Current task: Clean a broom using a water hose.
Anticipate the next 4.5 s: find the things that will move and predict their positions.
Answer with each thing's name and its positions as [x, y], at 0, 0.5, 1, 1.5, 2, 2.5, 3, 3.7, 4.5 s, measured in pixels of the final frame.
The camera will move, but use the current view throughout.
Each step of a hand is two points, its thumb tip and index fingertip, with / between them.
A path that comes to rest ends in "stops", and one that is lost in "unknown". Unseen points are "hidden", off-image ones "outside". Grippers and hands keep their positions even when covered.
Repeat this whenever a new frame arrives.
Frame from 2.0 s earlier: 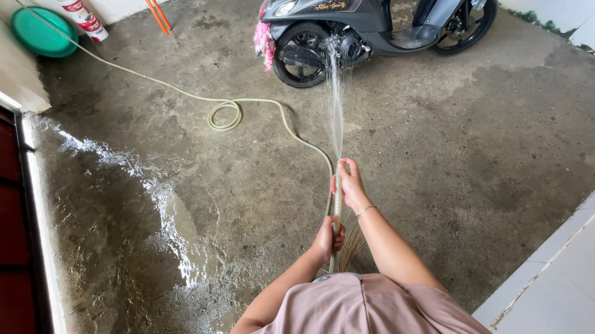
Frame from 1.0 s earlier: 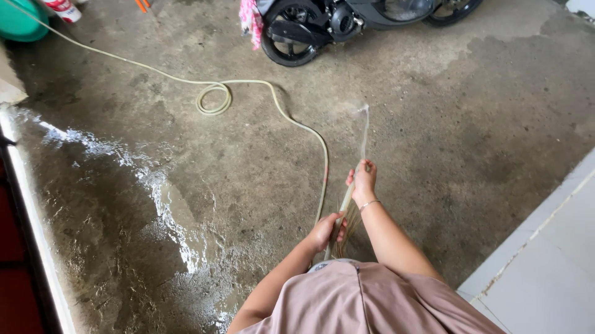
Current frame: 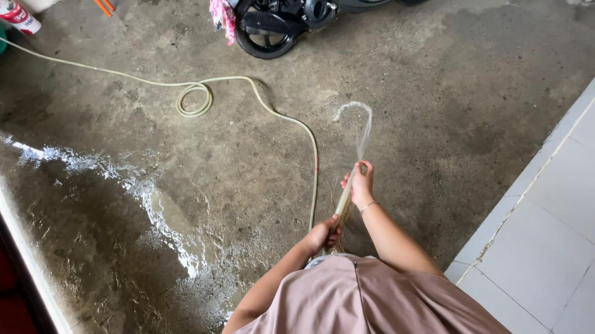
pale green water hose: [344, 199] [344, 201] [354, 191] [350, 213] [342, 218] [317, 192] [336, 220] [304, 251] [290, 263]
left hand: [337, 213]/[338, 230] [336, 213]/[337, 230] [344, 200]/[343, 216] [344, 223]/[346, 239] [340, 226]/[343, 239] [301, 172]/[305, 168] [281, 205]/[282, 200] [249, 263]/[248, 257] [247, 264]/[248, 257]
right hand: [356, 162]/[359, 161] [359, 160]/[360, 160] [382, 148]/[380, 150] [367, 172]/[366, 174] [348, 176]/[347, 180] [319, 180]/[316, 181] [319, 182]/[318, 184] [263, 227]/[263, 229] [243, 248]/[241, 252]

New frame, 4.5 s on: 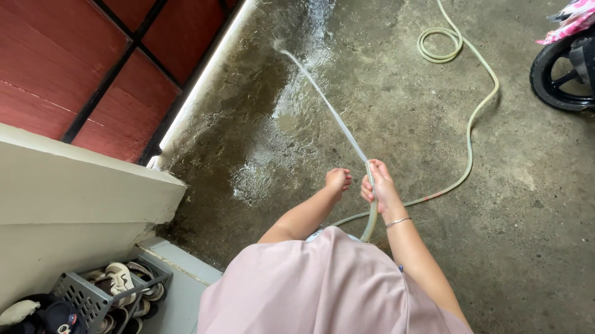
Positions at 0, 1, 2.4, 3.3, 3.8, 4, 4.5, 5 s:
pale green water hose: [373, 212] [382, 212] [346, 218] [357, 221] [366, 223] [369, 222] [376, 217] [389, 205]
left hand: [346, 170]/[351, 169] [351, 170]/[357, 169] [308, 180]/[314, 180] [321, 181]/[326, 181] [330, 181]/[335, 181] [334, 178]/[338, 179] [336, 173]/[341, 173] [336, 173]/[341, 173]
right hand: [372, 163]/[367, 162] [389, 165]/[383, 163] [337, 173]/[333, 173] [358, 174]/[352, 174] [371, 176]/[365, 175] [376, 174]/[371, 173] [386, 166]/[382, 164] [409, 150]/[404, 149]

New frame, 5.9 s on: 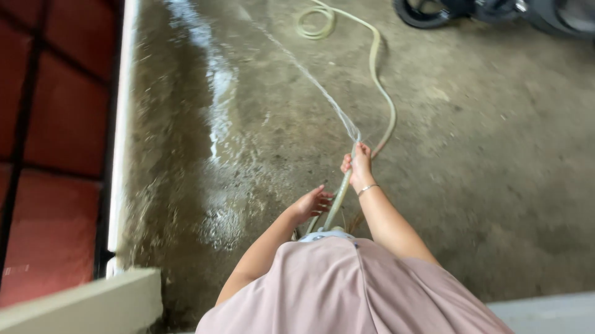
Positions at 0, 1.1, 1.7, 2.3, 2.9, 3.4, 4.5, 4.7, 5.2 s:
pale green water hose: [342, 190] [372, 173] [380, 203] [401, 216] [453, 246] [450, 225] [418, 185] [406, 179] [410, 186]
brown stick broom: [353, 224] [339, 230] [391, 251] [403, 293] [450, 313] [462, 293] [430, 231] [488, 247] [421, 225]
left hand: [323, 185]/[334, 194] [361, 180]/[360, 192] [367, 205]/[366, 215] [386, 221]/[386, 228] [437, 249]/[433, 258] [442, 232]/[439, 229] [417, 197]/[414, 196] [406, 191]/[403, 189] [408, 198]/[406, 196]
right hand: [360, 142]/[357, 145] [314, 256]/[323, 253] [333, 269]/[354, 275] [364, 301]/[364, 306] [408, 328]/outside [432, 317]/[437, 319] [457, 300]/[455, 286] [504, 309]/[503, 300] [409, 274]/[411, 269]

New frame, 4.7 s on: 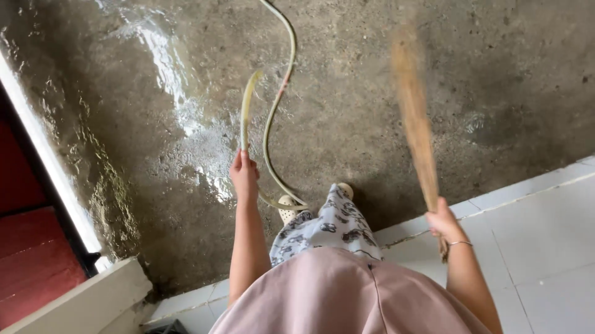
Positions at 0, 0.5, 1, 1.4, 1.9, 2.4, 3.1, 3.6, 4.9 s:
pale green water hose: [244, 133] [243, 144] [288, 120] [342, 117] [317, 109] [356, 88] [327, 75] [358, 31] [410, 27]
brown stick broom: [418, 139] [346, 137] [393, 162] [479, 177] [335, 137] [530, 168] [339, 124] [523, 145] [587, 135]
left hand: [244, 151]/[249, 144] [239, 163]/[247, 156] [283, 137]/[290, 132] [335, 135]/[338, 130] [314, 130]/[314, 122] [351, 107]/[349, 102] [327, 98]/[330, 91] [354, 50]/[358, 48] [398, 47]/[396, 43]
right hand: [428, 214]/[432, 200] [340, 199]/[345, 190] [397, 220]/[402, 206] [439, 217]/[441, 215] [362, 194]/[359, 181] [487, 196]/[490, 198] [373, 171]/[376, 152] [490, 197]/[501, 187] [497, 176]/[496, 178]

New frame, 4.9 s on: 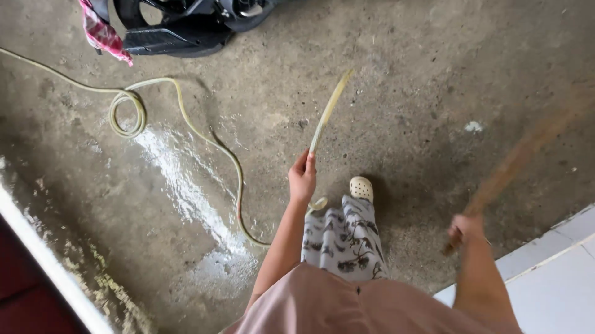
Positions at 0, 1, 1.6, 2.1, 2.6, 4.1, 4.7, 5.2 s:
pale green water hose: [317, 135] [287, 135] [246, 159] [238, 170] [228, 196] [224, 238] [207, 252] [184, 233]
brown stick broom: [507, 167] [497, 110] [280, 124] [290, 148] [299, 164] [231, 249] stops
left hand: [312, 154]/[312, 149] [288, 153]/[291, 150] [252, 177]/[255, 170] [245, 186]/[251, 178] [239, 209]/[243, 199] [176, 227]/[173, 222] [158, 247]/[173, 242] [190, 230]/[190, 224]
right hand: [455, 221]/[454, 223] [479, 157]/[487, 151] [321, 164]/[319, 157] [349, 179]/[341, 168] [339, 206]/[331, 176] [236, 260]/[220, 246] [231, 258]/[214, 243] [218, 252]/[202, 237]

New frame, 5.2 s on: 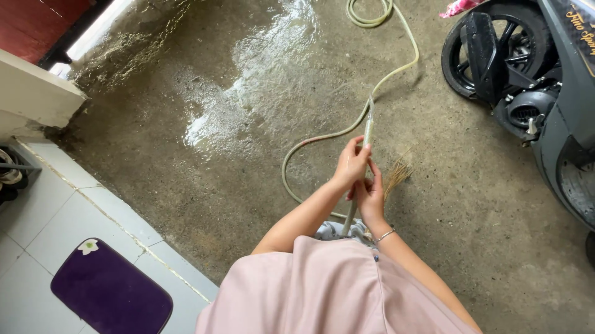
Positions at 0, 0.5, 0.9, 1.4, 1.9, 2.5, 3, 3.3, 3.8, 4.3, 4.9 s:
pale green water hose: [367, 139] [378, 150] [375, 152] [340, 161] [342, 166] [340, 170] [346, 184] stops
left hand: [368, 144]/[365, 138] [373, 165]/[375, 160] [374, 167]/[374, 162] [338, 154]/[336, 154] [340, 157]/[335, 157] [331, 158]/[333, 159] [325, 159]/[332, 162] [324, 161]/[333, 164] [323, 162]/[332, 165] [322, 163]/[332, 165] [318, 160]/[328, 161]
right hand: [357, 176]/[366, 158] [392, 98]/[385, 110] [384, 97]/[381, 113] [336, 141]/[335, 134] [335, 144]/[338, 136] [332, 146]/[335, 137] [343, 147]/[344, 142] [347, 147]/[346, 145] [344, 147]/[343, 145] [347, 138]/[344, 135] [345, 137]/[344, 134]

